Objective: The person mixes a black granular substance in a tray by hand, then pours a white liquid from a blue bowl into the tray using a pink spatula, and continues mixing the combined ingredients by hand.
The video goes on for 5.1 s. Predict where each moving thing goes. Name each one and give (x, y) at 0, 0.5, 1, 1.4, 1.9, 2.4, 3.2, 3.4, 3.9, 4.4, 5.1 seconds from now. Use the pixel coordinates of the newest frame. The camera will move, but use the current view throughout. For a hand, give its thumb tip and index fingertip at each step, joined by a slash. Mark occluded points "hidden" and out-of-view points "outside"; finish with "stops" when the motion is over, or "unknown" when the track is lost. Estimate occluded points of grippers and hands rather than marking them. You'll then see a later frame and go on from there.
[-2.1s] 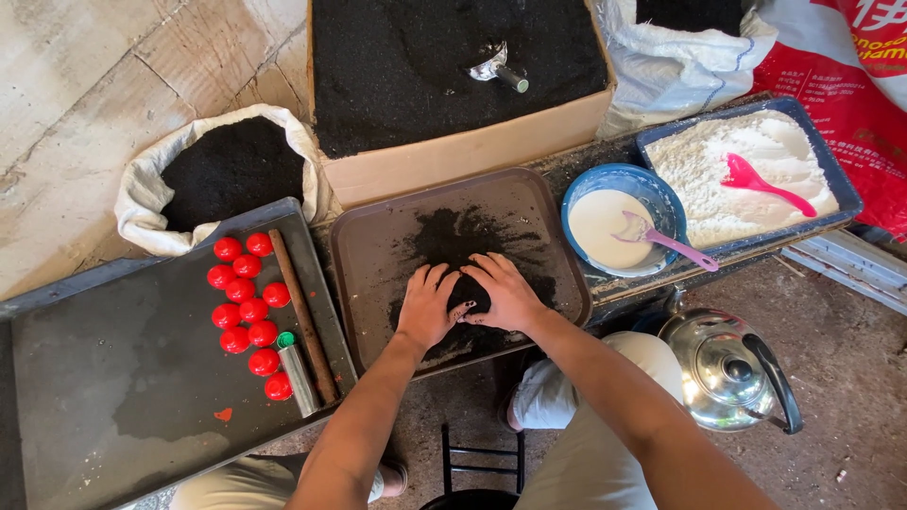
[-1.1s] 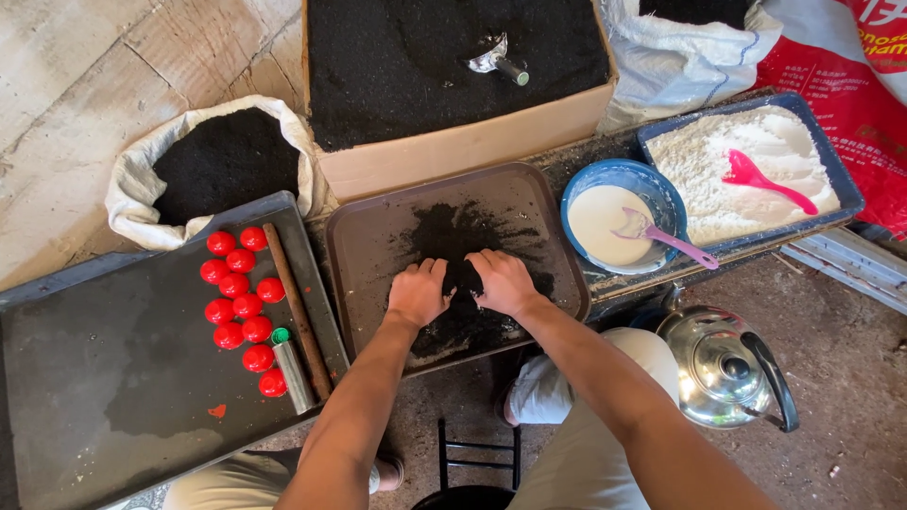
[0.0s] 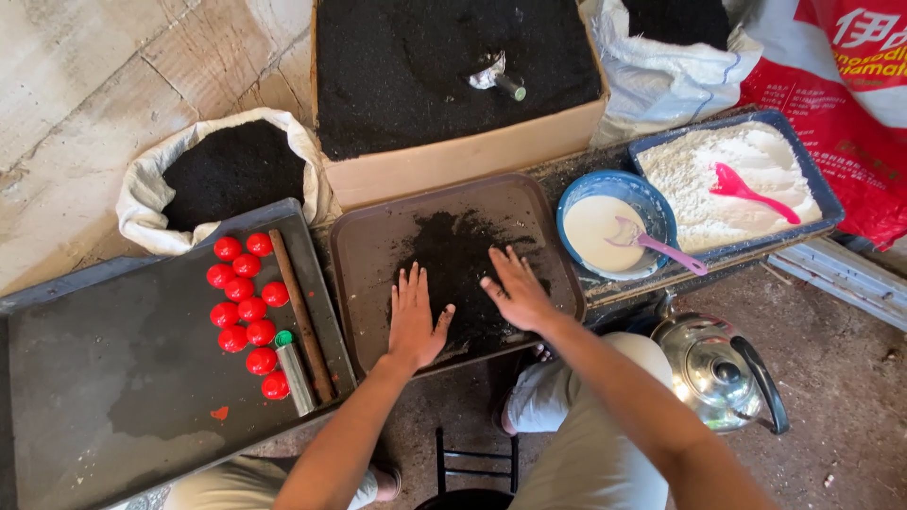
left hand: (453, 303)/(426, 271) (422, 241)/(407, 220) (453, 247)/(456, 235) (435, 322)/(429, 287) (460, 282)/(438, 258) (458, 343)/(459, 280) (439, 314)/(451, 278) (436, 312)/(447, 277) (440, 306)/(441, 275) (441, 302)/(442, 284) (443, 278)/(433, 258)
right hand: (479, 278)/(489, 254) (477, 220)/(481, 208) (459, 257)/(449, 243) (494, 302)/(506, 258) (469, 279)/(478, 254) (477, 343)/(454, 273) (485, 312)/(464, 269) (484, 308)/(466, 272) (481, 307)/(470, 268) (478, 307)/(470, 270) (482, 254)/(481, 241)

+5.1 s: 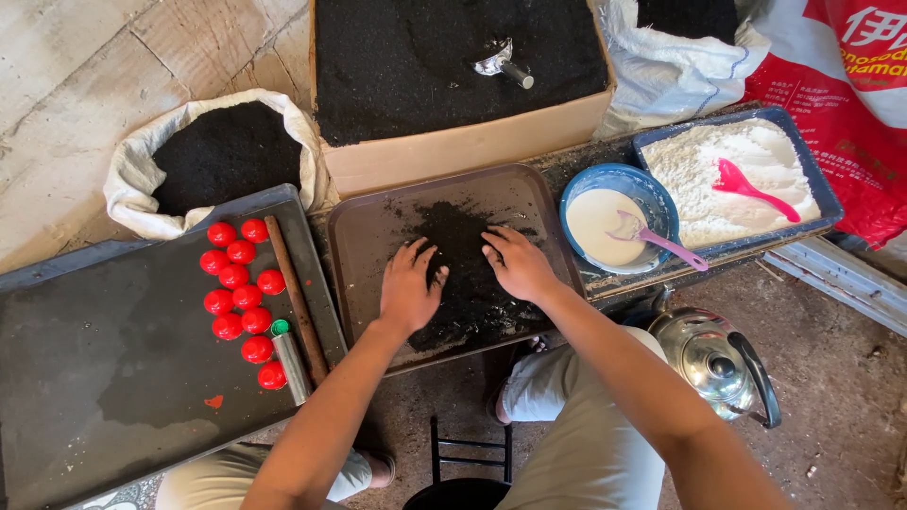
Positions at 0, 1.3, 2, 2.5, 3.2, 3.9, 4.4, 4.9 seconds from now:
blue plastic bowl: (619, 218) (619, 218) (619, 218) (619, 218) (619, 218) (625, 226) (620, 215) (582, 197)
pale pink spatula: (652, 238) (652, 238) (652, 238) (652, 238) (652, 238) (655, 246) (649, 239) (614, 216)
pile of black granular mixture: (462, 278) (465, 279) (463, 274) (464, 278) (467, 275) (459, 301) stops
left hand: (445, 269)/(434, 249) (450, 276)/(446, 260) (446, 271)/(451, 288) (458, 261)/(452, 265) (463, 274)/(448, 261) (576, 219)/(550, 204) (577, 212)/(558, 207) (545, 187)/(522, 185)
right hand: (485, 246)/(483, 233) (487, 263)/(482, 250) (489, 263)/(484, 247) (485, 251)/(490, 268) (498, 275)/(495, 254) (676, 256)/(686, 246) (662, 244)/(674, 242) (634, 217)/(647, 210)

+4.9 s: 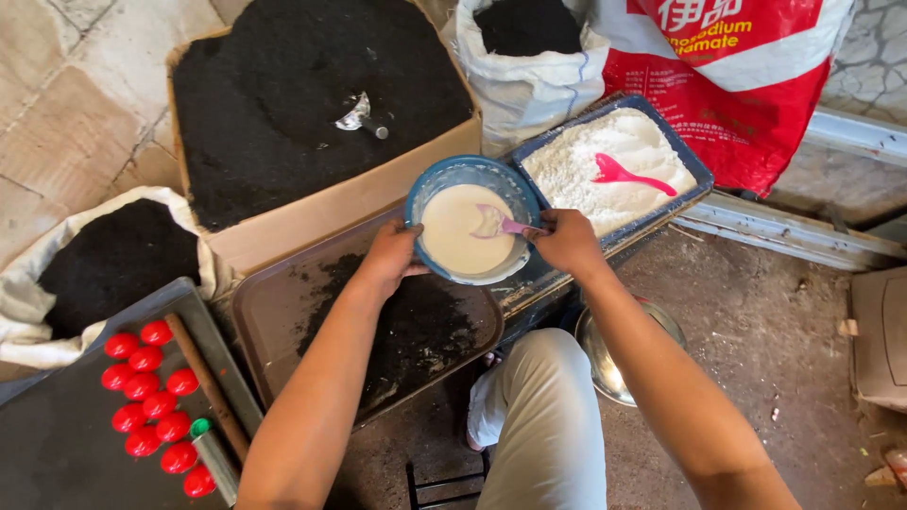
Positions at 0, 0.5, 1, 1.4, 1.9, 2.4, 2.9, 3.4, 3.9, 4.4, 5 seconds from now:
blue plastic bowl: (472, 220) (351, 286) (338, 295) (341, 300) (340, 296) (338, 298) (345, 304) (347, 302) (336, 294) (348, 297) (361, 302)
pale pink spatula: (514, 228) (407, 274) (390, 281) (399, 284) (405, 277) (400, 267) (384, 264) (385, 266) (399, 276) (381, 253) (408, 278)
left hand: (425, 221)/(412, 221) (280, 294)/(293, 286) (261, 303)/(283, 294) (261, 300)/(290, 297) (264, 295)/(292, 293) (265, 295)/(293, 300) (270, 299)/(297, 307) (279, 293)/(301, 312) (268, 290)/(287, 295) (282, 286)/(297, 292) (293, 288)/(305, 290)
right hand: (528, 227)/(542, 216) (424, 281)/(436, 265) (411, 287)/(423, 276) (424, 286)/(433, 283) (433, 278)/(442, 271) (433, 270)/(439, 255) (413, 271)/(416, 259) (416, 262)/(403, 254) (422, 279)/(421, 272) (408, 248)/(419, 257) (421, 278)/(423, 275)

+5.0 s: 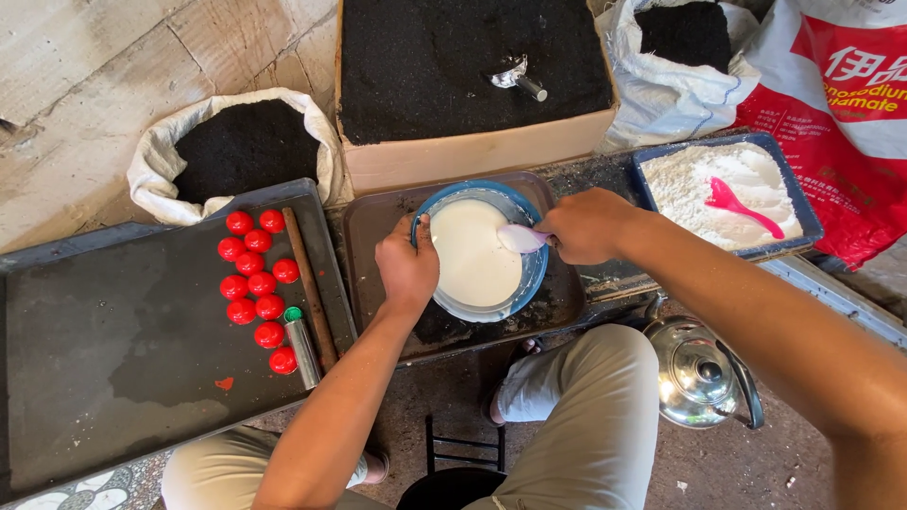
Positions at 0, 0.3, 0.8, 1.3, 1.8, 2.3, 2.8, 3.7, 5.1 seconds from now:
blue plastic bowl: (480, 249) (477, 249) (470, 246) (468, 246) (466, 251) (468, 250) (466, 244) (462, 230) (427, 196)
pale pink spatula: (537, 238) (535, 251) (528, 264) (513, 274) (495, 280) (482, 276) (473, 267) (462, 241) (528, 248)
left hand: (421, 220)/(426, 225) (418, 214)/(422, 218) (409, 209)/(416, 214) (408, 212)/(415, 221) (407, 215)/(411, 221) (410, 215)/(413, 219) (409, 213)/(411, 217) (400, 202)/(406, 216) (366, 187)/(365, 176)
right hand: (554, 241)/(548, 240) (548, 253)/(543, 250) (537, 267)/(529, 263) (523, 278)/(513, 271) (505, 283)/(497, 274) (491, 280)/(484, 270) (477, 272)/(471, 261) (475, 248)/(466, 236) (543, 263)/(537, 246)

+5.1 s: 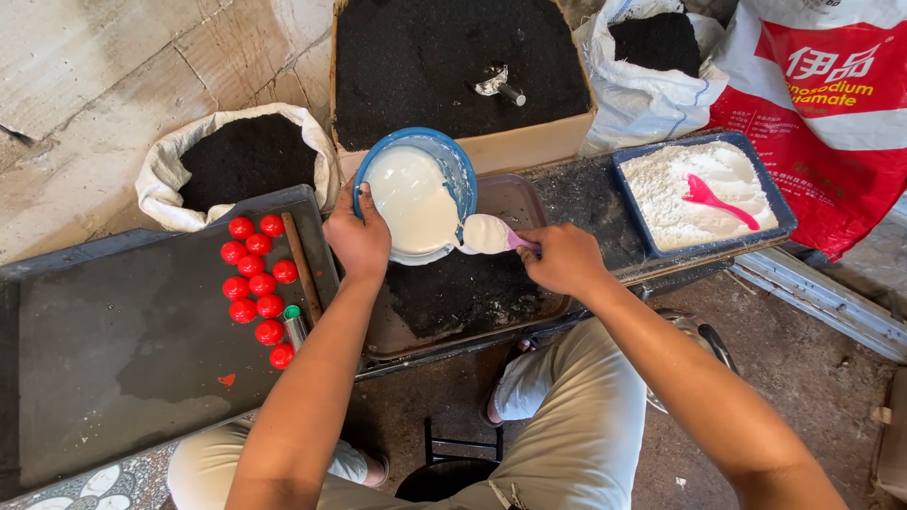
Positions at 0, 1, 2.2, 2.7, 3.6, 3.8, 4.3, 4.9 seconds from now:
blue plastic bowl: (415, 194) (421, 197) (422, 199) (428, 192) (443, 198) (443, 198) (441, 187) (449, 173)
pale pink spatula: (510, 239) (518, 240) (511, 237) (505, 234) (485, 209) (481, 216) (470, 227) (485, 212)
left hand: (358, 187)/(358, 177) (370, 189)/(365, 176) (373, 186)/(368, 172) (379, 182)/(373, 167) (397, 184)/(393, 169) (397, 184)/(394, 170) (393, 170)/(390, 155) (400, 162)/(397, 145)
right hand: (524, 252)/(519, 238) (542, 263)/(530, 242) (541, 267)/(530, 244) (537, 264)/(525, 242) (513, 228)/(500, 211) (504, 229)/(494, 218) (485, 233)/(476, 219) (508, 226)/(499, 215)

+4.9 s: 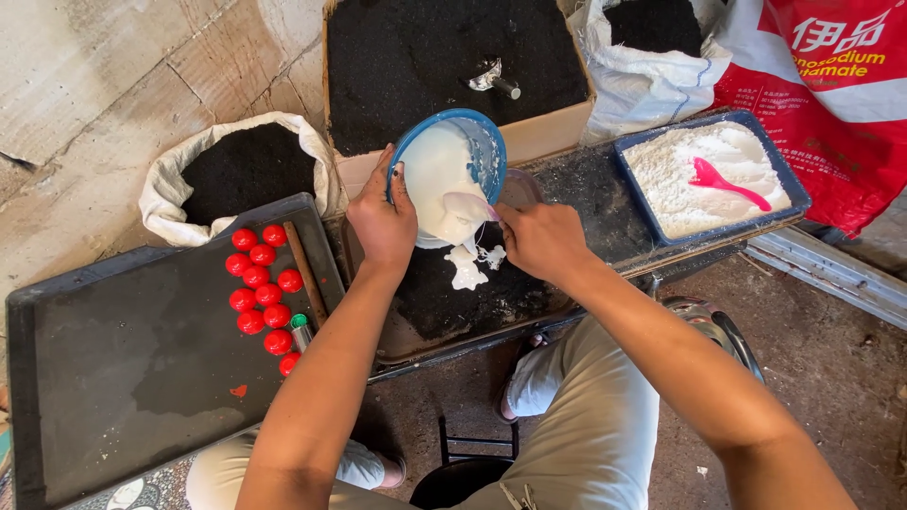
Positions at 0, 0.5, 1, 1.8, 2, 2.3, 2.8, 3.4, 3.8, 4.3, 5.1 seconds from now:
blue plastic bowl: (446, 174) (447, 182) (449, 188) (460, 182) (462, 177) (465, 174) (468, 165) (475, 175) (478, 181) (478, 181) (467, 174)
pale pink spatula: (486, 211) (497, 198) (491, 219) (483, 231) (487, 233) (500, 240) (516, 218) (521, 215) (514, 233) (504, 240) (489, 261)
left hand: (396, 166)/(392, 149) (397, 172)/(394, 152) (399, 176)/(394, 159) (411, 170)/(409, 154) (410, 169)/(410, 152) (411, 167)/(411, 151) (411, 161)/(409, 143) (423, 167)/(421, 151) (428, 162)/(428, 147) (428, 162)/(428, 146) (414, 166)/(414, 151)
right hand: (510, 224)/(501, 213) (519, 214)/(512, 202) (505, 233)/(498, 223) (498, 240)/(491, 227) (506, 247)/(499, 231) (517, 256)/(509, 237) (538, 243)/(532, 221) (540, 239)/(535, 219) (530, 255)/(524, 236) (516, 255)/(510, 239) (507, 281)/(493, 265)

